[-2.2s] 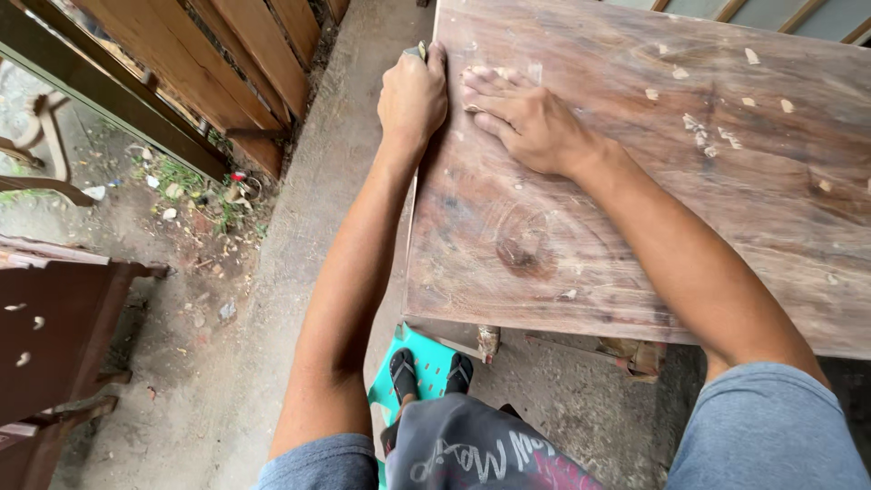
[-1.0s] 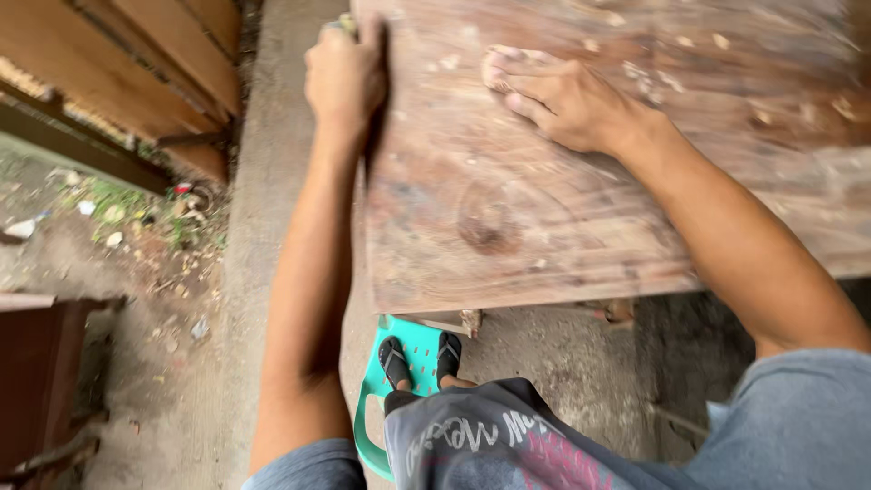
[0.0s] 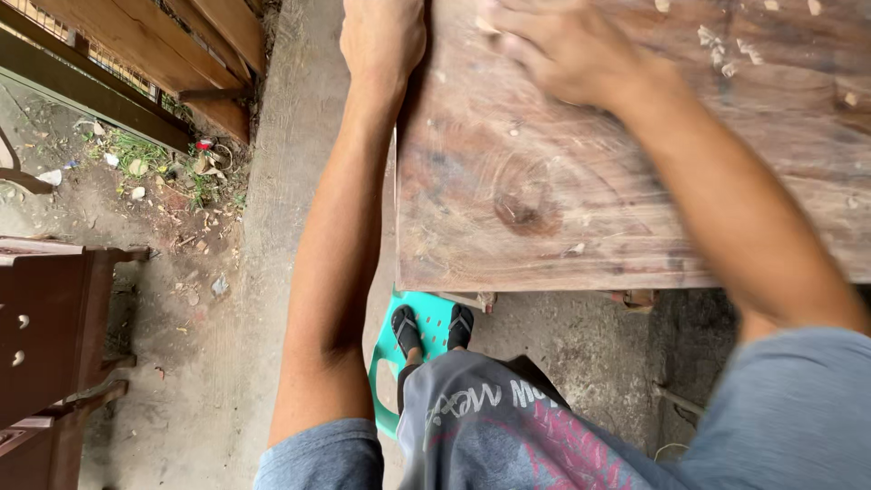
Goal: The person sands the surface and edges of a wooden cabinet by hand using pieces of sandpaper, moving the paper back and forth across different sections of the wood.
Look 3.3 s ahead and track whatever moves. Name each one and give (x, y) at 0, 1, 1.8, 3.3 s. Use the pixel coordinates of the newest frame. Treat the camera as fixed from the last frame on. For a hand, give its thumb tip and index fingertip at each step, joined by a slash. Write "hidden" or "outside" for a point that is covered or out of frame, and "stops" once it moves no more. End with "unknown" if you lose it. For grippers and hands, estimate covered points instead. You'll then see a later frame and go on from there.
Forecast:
pale beige sandpaper: hidden hidden (446, 37) (466, 95)
left hand: outside/(394, 4) (403, 0)/(399, 8) (403, 11)/(402, 12) (402, 4)/(401, 14)
right hand: (504, 55)/(490, 37) (539, 19)/(544, 31) (490, 81)/(475, 63) (501, 135)/(474, 113)

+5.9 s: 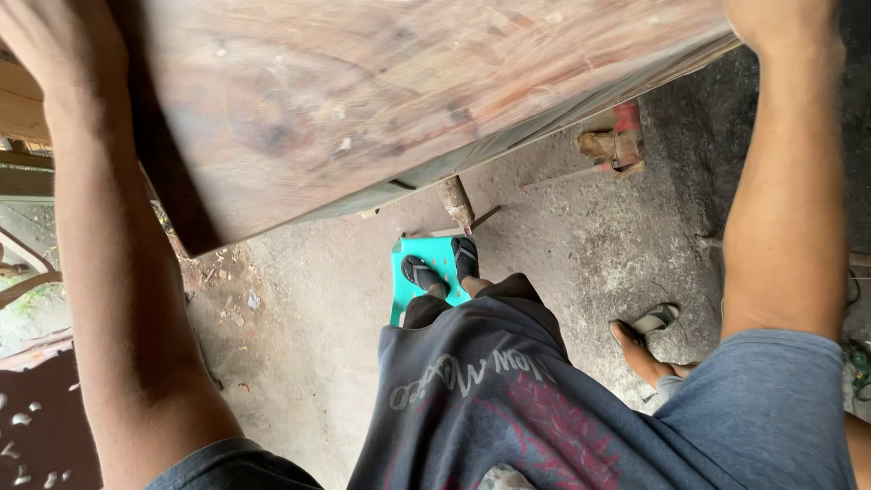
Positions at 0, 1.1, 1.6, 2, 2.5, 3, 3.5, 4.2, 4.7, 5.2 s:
pale beige sandpaper: hidden outside (280, 54) outside outside outside outside outside outside outside

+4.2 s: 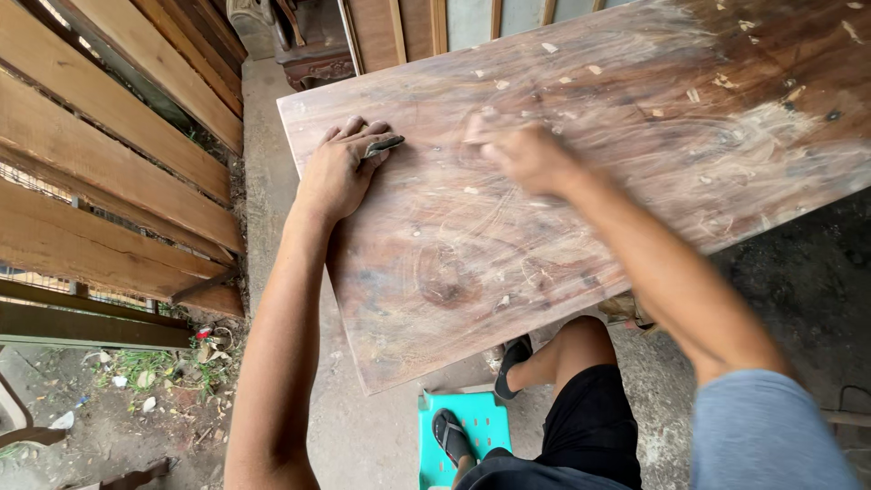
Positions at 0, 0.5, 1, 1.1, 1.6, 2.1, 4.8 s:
pale beige sandpaper: (476, 128) (498, 125) (490, 106) (469, 125) (481, 123) (467, 124) hidden
left hand: (386, 153)/(397, 137) (379, 150)/(390, 136) (377, 151)/(387, 137) (383, 154)/(394, 139) (394, 152)/(401, 142) (372, 166)/(382, 150) (385, 147)/(379, 135)
right hand: (491, 134)/(491, 131) (514, 149)/(506, 147) (499, 120)/(500, 133) (494, 126)/(490, 133) (502, 129)/(501, 135) (462, 149)/(456, 146) (523, 111)/(540, 118)

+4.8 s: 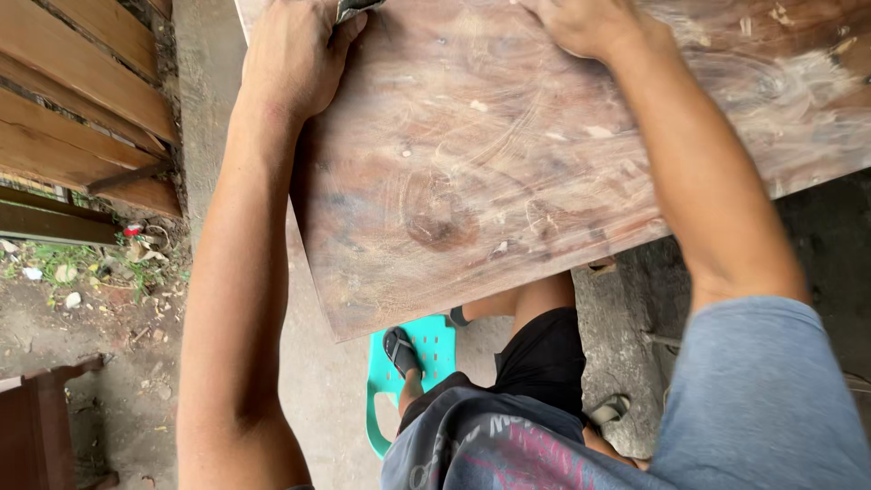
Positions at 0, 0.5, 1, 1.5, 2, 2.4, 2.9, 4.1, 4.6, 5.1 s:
dark folded sandpaper: (357, 7) (358, 13) (359, 10) (359, 6) (370, 2) (365, 11) outside (392, 43) (500, 251) (518, 249)
pale beige sandpaper: hidden hidden hidden hidden hidden hidden hidden (597, 134) (576, 104) (640, 98)
right hand: outside/(559, 13) (551, 17)/(554, 19) (552, 9)/(558, 21) outside/(512, 8) unknown

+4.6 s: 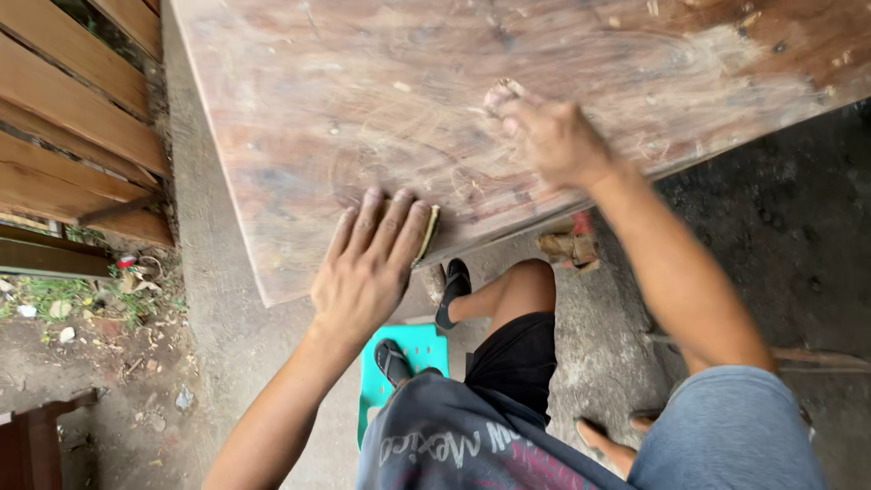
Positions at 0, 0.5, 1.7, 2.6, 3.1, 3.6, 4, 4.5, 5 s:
dark folded sandpaper: (427, 234) (441, 230) (442, 232) (407, 218) (394, 199) (388, 219) (392, 214) (406, 214) (342, 186)
pale beige sandpaper: (502, 98) (554, 85) (554, 81) (482, 82) (445, 82) (383, 56) (385, 57) (458, 59) (514, 119)
left hand: (406, 249)/(421, 198) (422, 233)/(424, 193) (419, 237)/(427, 198) (398, 226)/(400, 181) (380, 219)/(379, 168) (375, 223)/(372, 184) (377, 223)/(372, 179) (381, 215)/(377, 180) (355, 198)/(356, 176)
right hand: (532, 113)/(523, 105) (558, 92)/(550, 94) (547, 95)/(529, 102) (534, 98)/(519, 80) (479, 108)/(460, 88) (410, 97)/(398, 80) (408, 90)/(393, 73) (455, 73)/(440, 67) (497, 133)/(485, 122)

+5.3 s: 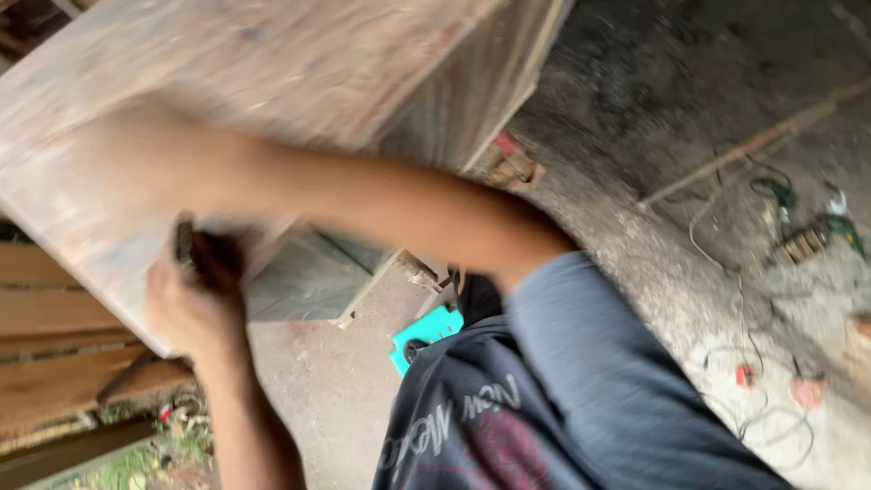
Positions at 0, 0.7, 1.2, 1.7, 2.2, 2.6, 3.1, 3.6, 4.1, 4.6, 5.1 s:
dark folded sandpaper: (184, 241) (218, 246) (183, 265) (214, 272) (223, 310) (300, 293) (351, 315) (187, 300) (145, 295) (150, 292) (138, 356)
pale beige sandpaper: (334, 97) (416, 49) (474, 15) (467, 32) (417, 122) (378, 192) (367, 283) (301, 183) (252, 217) (276, 185) (290, 224)
left hand: (194, 238)/(179, 226) (228, 271)/(211, 254) (186, 257)/(164, 251) (210, 271)/(196, 250) (230, 300)/(184, 281) (324, 273)/(288, 277) (372, 296)/(349, 290) (201, 271)/(176, 276) (143, 265)/(128, 278) (142, 266)/(125, 278) (139, 313)/(110, 327)
right hand: (283, 158)/(288, 154) (149, 309)/(110, 297) (463, 29)/(456, 24) (472, 47)/(455, 35) (475, 83)/(463, 69) (397, 195)/(384, 188) (392, 293)/(363, 291) (324, 213)/(300, 210) (289, 235)/(258, 237) (295, 213)/(267, 210) (318, 236)/(279, 233)

